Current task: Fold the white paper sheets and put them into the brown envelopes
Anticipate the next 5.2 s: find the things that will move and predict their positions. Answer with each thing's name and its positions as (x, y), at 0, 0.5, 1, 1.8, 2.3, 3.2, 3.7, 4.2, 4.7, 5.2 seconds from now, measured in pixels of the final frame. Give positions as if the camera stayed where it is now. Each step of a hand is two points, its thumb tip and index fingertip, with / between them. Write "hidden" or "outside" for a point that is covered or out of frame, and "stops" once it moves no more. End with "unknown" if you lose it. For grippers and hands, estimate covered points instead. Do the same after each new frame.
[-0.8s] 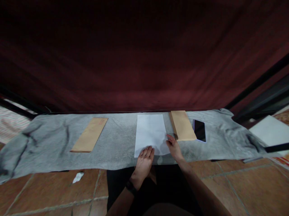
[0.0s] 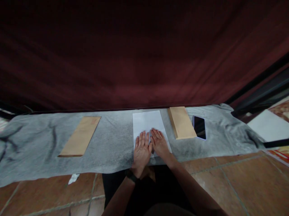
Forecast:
white paper sheet: (150, 132) (150, 132) (150, 132) (150, 132) (150, 132) (150, 132) (149, 141) (149, 138) (149, 133) (148, 133)
left hand: (150, 144)/(149, 134) (138, 144)/(135, 134) (147, 123)/(148, 115) (140, 130)/(137, 121) (141, 151)/(138, 140) (138, 158)/(145, 150) (129, 162)/(136, 156) (134, 152)/(135, 153) (134, 137)/(134, 141) (133, 134)/(132, 136)
right hand: (152, 139)/(150, 132) (161, 140)/(162, 131) (147, 120)/(145, 115) (154, 127)/(155, 119) (160, 146)/(161, 136) (167, 154)/(163, 145) (168, 156)/(164, 155) (167, 145)/(165, 145) (164, 133)/(164, 134) (163, 130)/(164, 130)

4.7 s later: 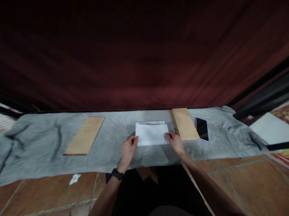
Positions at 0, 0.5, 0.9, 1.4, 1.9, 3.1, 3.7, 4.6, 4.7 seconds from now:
left hand: (137, 138)/(138, 141) (136, 134)/(136, 137) (138, 134)/(136, 135) (138, 134)/(136, 135) (137, 134)/(136, 133) (147, 141)/(144, 132) (146, 141)/(144, 132) (158, 132)/(155, 124) (155, 131)/(151, 124)
right hand: (167, 134)/(166, 135) (166, 131)/(166, 131) (165, 130)/(167, 130) (163, 131)/(164, 126) (147, 136)/(148, 128) (161, 137)/(162, 129) (146, 132)/(147, 125) (159, 131)/(160, 124) (159, 131)/(160, 124)

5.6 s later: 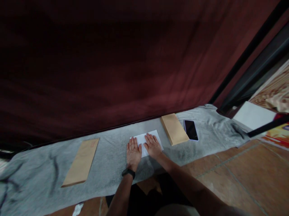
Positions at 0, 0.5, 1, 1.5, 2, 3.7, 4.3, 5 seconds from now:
left hand: (140, 145)/(135, 138) (135, 149)/(131, 142) (146, 156)/(145, 145) (141, 163)/(135, 154) (139, 163)/(145, 153) unknown
right hand: (145, 143)/(145, 136) (158, 143)/(157, 135) (152, 152)/(150, 143) (159, 155)/(160, 145) (154, 156)/(151, 148) (164, 149)/(162, 143) (148, 160)/(146, 151) (159, 159)/(159, 148)

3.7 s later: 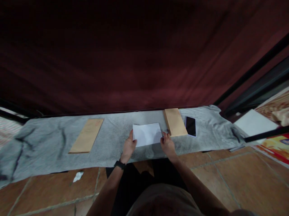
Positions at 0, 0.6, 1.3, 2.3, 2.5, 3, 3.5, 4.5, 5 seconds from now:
right hand: (162, 139)/(161, 133) (147, 145)/(145, 137) (156, 146)/(157, 136) (152, 138)/(150, 131) (154, 136)/(154, 129) (152, 134)/(152, 127) (148, 132)/(148, 126) (150, 147)/(149, 138) (158, 144)/(160, 135)

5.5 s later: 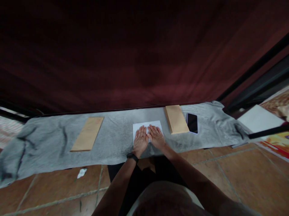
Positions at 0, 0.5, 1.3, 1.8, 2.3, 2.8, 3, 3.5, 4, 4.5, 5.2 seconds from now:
left hand: (146, 136)/(146, 128) (137, 133)/(135, 126) (138, 135)/(135, 127) (136, 139)/(133, 131) (149, 149)/(152, 138) (141, 152)/(148, 143) (142, 152)/(149, 144) (148, 154)/(152, 149) (148, 155)/(153, 149) (147, 154)/(152, 149) (143, 147)/(144, 146)
right hand: (149, 135)/(147, 128) (154, 129)/(156, 123) (156, 126)/(155, 120) (158, 125)/(158, 124) (163, 132)/(165, 135) (165, 143)/(161, 138) (169, 145)/(161, 139) (152, 146)/(147, 142) (148, 138)/(144, 132) (159, 152)/(154, 145) (162, 140)/(160, 140)

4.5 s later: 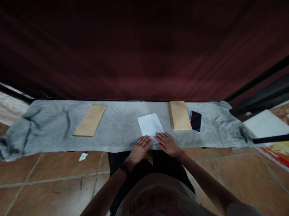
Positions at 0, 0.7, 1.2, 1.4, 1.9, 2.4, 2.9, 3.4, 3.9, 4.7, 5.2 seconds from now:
white paper sheet: (151, 128) (151, 127) (149, 124) stops
left hand: (147, 147)/(152, 142) (143, 139)/(145, 139) (140, 129)/(141, 130) (140, 127)/(140, 128) (139, 123)/(138, 125) (140, 122)/(138, 124) (140, 123)/(138, 123) (151, 133)/(149, 125) (152, 140)/(146, 129) (145, 138)/(143, 129) (151, 129)/(149, 121)
right hand: (159, 146)/(154, 138) (163, 135)/(161, 135) (159, 124)/(158, 122) (158, 122)/(158, 119) (157, 119)/(158, 116) (156, 118)/(158, 115) (148, 128)/(147, 122) (149, 134)/(146, 126) (152, 133)/(151, 126) (148, 132)/(146, 125) (149, 133)/(147, 126)

